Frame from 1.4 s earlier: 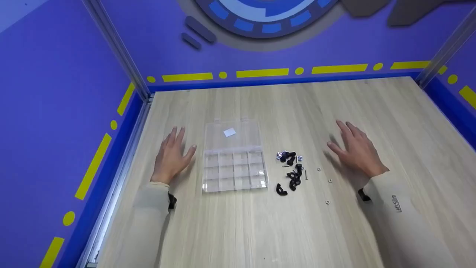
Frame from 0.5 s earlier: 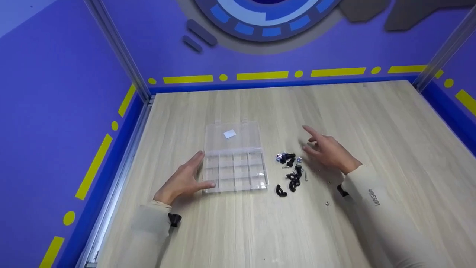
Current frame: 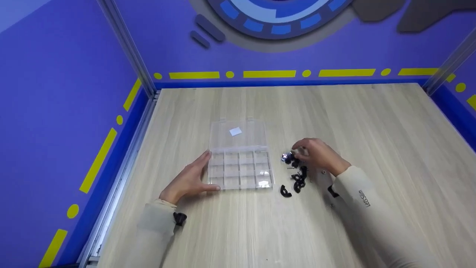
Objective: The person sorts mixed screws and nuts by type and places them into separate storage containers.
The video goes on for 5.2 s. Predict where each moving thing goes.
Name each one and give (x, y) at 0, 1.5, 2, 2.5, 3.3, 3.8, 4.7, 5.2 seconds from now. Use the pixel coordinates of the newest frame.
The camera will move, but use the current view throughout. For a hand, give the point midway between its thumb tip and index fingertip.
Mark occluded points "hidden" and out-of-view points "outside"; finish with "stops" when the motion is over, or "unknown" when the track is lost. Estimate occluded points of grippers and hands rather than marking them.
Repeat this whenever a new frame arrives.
black screw: (295, 156) (292, 148) (274, 141) (253, 143) (237, 155) (236, 162) (233, 165) (234, 166)
right hand: (296, 155) (292, 153) (274, 145) (252, 149) (236, 160) (235, 167) stops

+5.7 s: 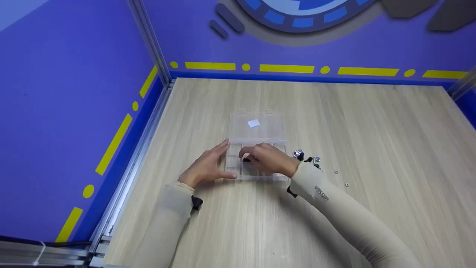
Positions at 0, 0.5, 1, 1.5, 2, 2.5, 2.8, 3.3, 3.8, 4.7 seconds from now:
right hand: (247, 160) (247, 161) (260, 153) (288, 149) (302, 158) (303, 158) (303, 158) (300, 159) (302, 159) (300, 150)

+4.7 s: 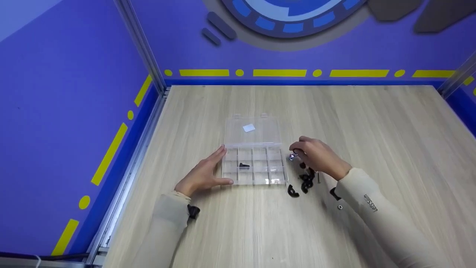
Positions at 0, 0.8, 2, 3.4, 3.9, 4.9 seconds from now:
black screw: (297, 151) (276, 146) (247, 157) (243, 161) stops
right hand: (295, 153) (274, 152) (246, 162) (245, 163) (246, 163) (277, 151)

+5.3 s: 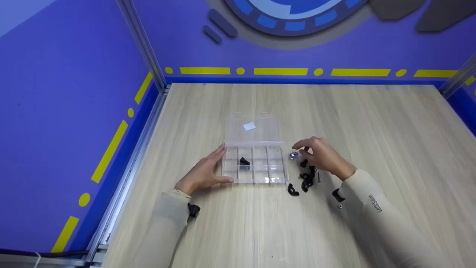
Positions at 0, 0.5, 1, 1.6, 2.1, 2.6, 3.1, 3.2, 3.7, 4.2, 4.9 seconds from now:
silver square nut: hidden (309, 158) (315, 159) (320, 160) (320, 155) (307, 151) (289, 155) (284, 155) (266, 154) (250, 154) (248, 158)
right hand: (299, 153) (311, 160) (318, 162) (322, 164) (323, 160) (310, 156) (290, 157) (286, 158) (268, 159) (256, 163) (253, 164)

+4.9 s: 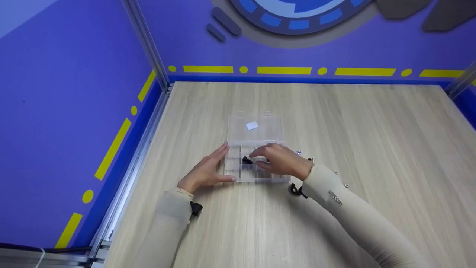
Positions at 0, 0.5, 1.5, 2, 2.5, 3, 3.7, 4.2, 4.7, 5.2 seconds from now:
right hand: (255, 163) (254, 156) (249, 160) (251, 154) (282, 148) (297, 155) (302, 161) (307, 170) (309, 172) (309, 165)

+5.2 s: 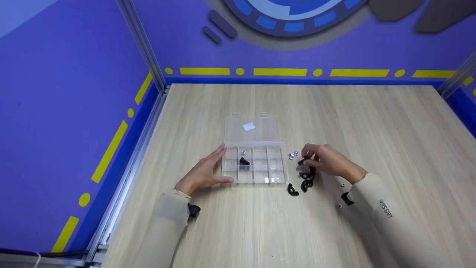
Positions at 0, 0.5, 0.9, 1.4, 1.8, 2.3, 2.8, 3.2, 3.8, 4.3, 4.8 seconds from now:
black screw: (302, 161) (296, 152) (278, 150) (258, 153) (250, 158) stops
right hand: (305, 165) (294, 158) (276, 157) (257, 159) (251, 163) (248, 164) (247, 164) (249, 164) (253, 163) (263, 160) (287, 160)

